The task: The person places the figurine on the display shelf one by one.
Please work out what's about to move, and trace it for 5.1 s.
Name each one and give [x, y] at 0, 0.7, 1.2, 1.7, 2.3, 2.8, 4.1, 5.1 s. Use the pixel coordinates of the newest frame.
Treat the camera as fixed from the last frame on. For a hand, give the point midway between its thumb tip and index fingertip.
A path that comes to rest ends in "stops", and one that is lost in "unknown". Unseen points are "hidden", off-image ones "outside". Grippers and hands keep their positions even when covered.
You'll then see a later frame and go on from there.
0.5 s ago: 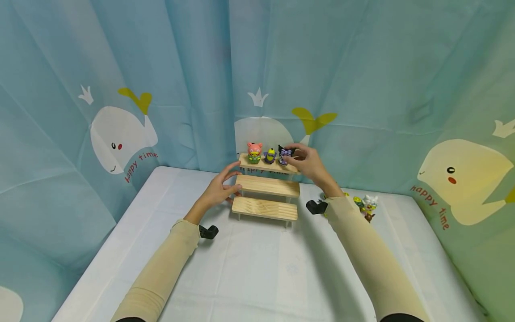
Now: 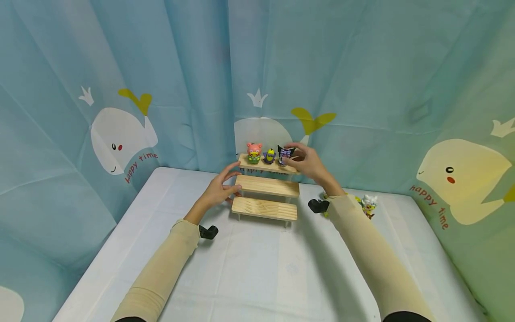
right hand: [293, 153] [309, 157] [325, 169] [352, 182] [378, 198] [387, 207] [378, 216] [376, 216]

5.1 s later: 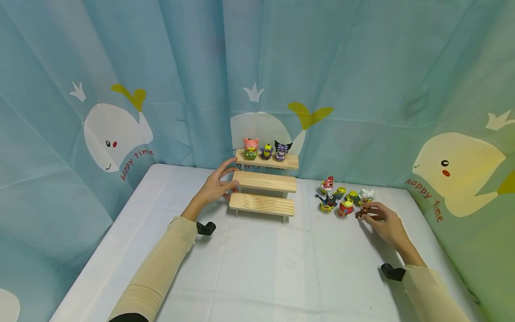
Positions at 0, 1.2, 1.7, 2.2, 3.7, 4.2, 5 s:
small brown bear figurine: [362, 213] [369, 209] [376, 199] [374, 196] [324, 160] [308, 157] [294, 157]
right hand: [372, 211] [380, 207] [389, 199] [387, 196] [334, 158] [318, 155] [304, 153]

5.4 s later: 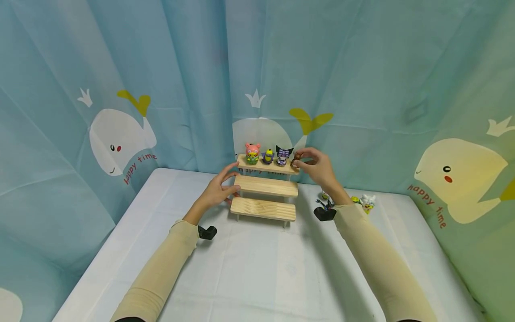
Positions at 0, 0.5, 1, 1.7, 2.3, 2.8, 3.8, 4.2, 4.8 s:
right hand: [304, 157] [305, 157] [309, 156] [344, 175] [381, 201] [389, 209] [369, 208] [361, 210] [358, 212]

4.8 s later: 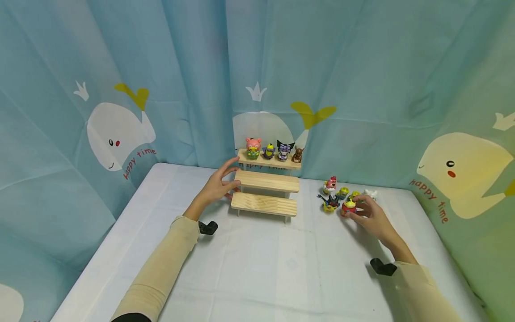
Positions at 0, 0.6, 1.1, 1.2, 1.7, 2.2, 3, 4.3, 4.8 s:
green alien figurine in red outfit: [348, 207] [349, 207] [350, 207] [352, 206] [359, 201] [369, 191] [349, 186] [286, 172] [266, 170]
right hand: [360, 208] [359, 208] [360, 208] [361, 207] [370, 200] [380, 190] [359, 185] [297, 171] [275, 169]

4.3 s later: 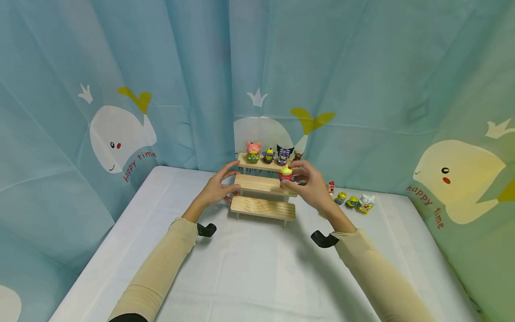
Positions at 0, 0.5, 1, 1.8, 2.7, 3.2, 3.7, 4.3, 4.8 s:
green alien figurine in red outfit: [286, 175] [266, 174] [254, 172] [250, 172] stops
right hand: [296, 174] [275, 173] [263, 170] [258, 170] [258, 170] [263, 172] [279, 178] [309, 188] [340, 199]

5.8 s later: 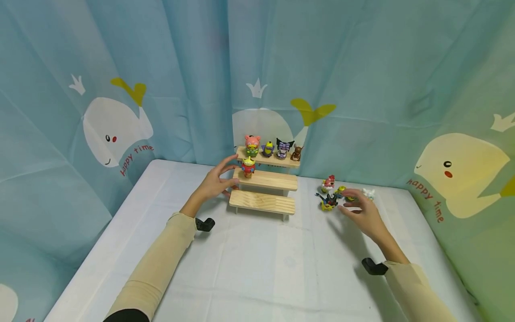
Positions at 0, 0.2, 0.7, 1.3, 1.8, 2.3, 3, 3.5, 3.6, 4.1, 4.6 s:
black-hatted figurine on yellow base: [329, 202] [329, 202] [329, 202] [328, 201] [328, 202] [329, 201] [332, 193] [333, 193] [332, 193] [319, 187] [295, 182]
right hand: [350, 200] [347, 202] [340, 204] [340, 204] [340, 204] [342, 201] [346, 194] [347, 195] [346, 194] [331, 187] [307, 180]

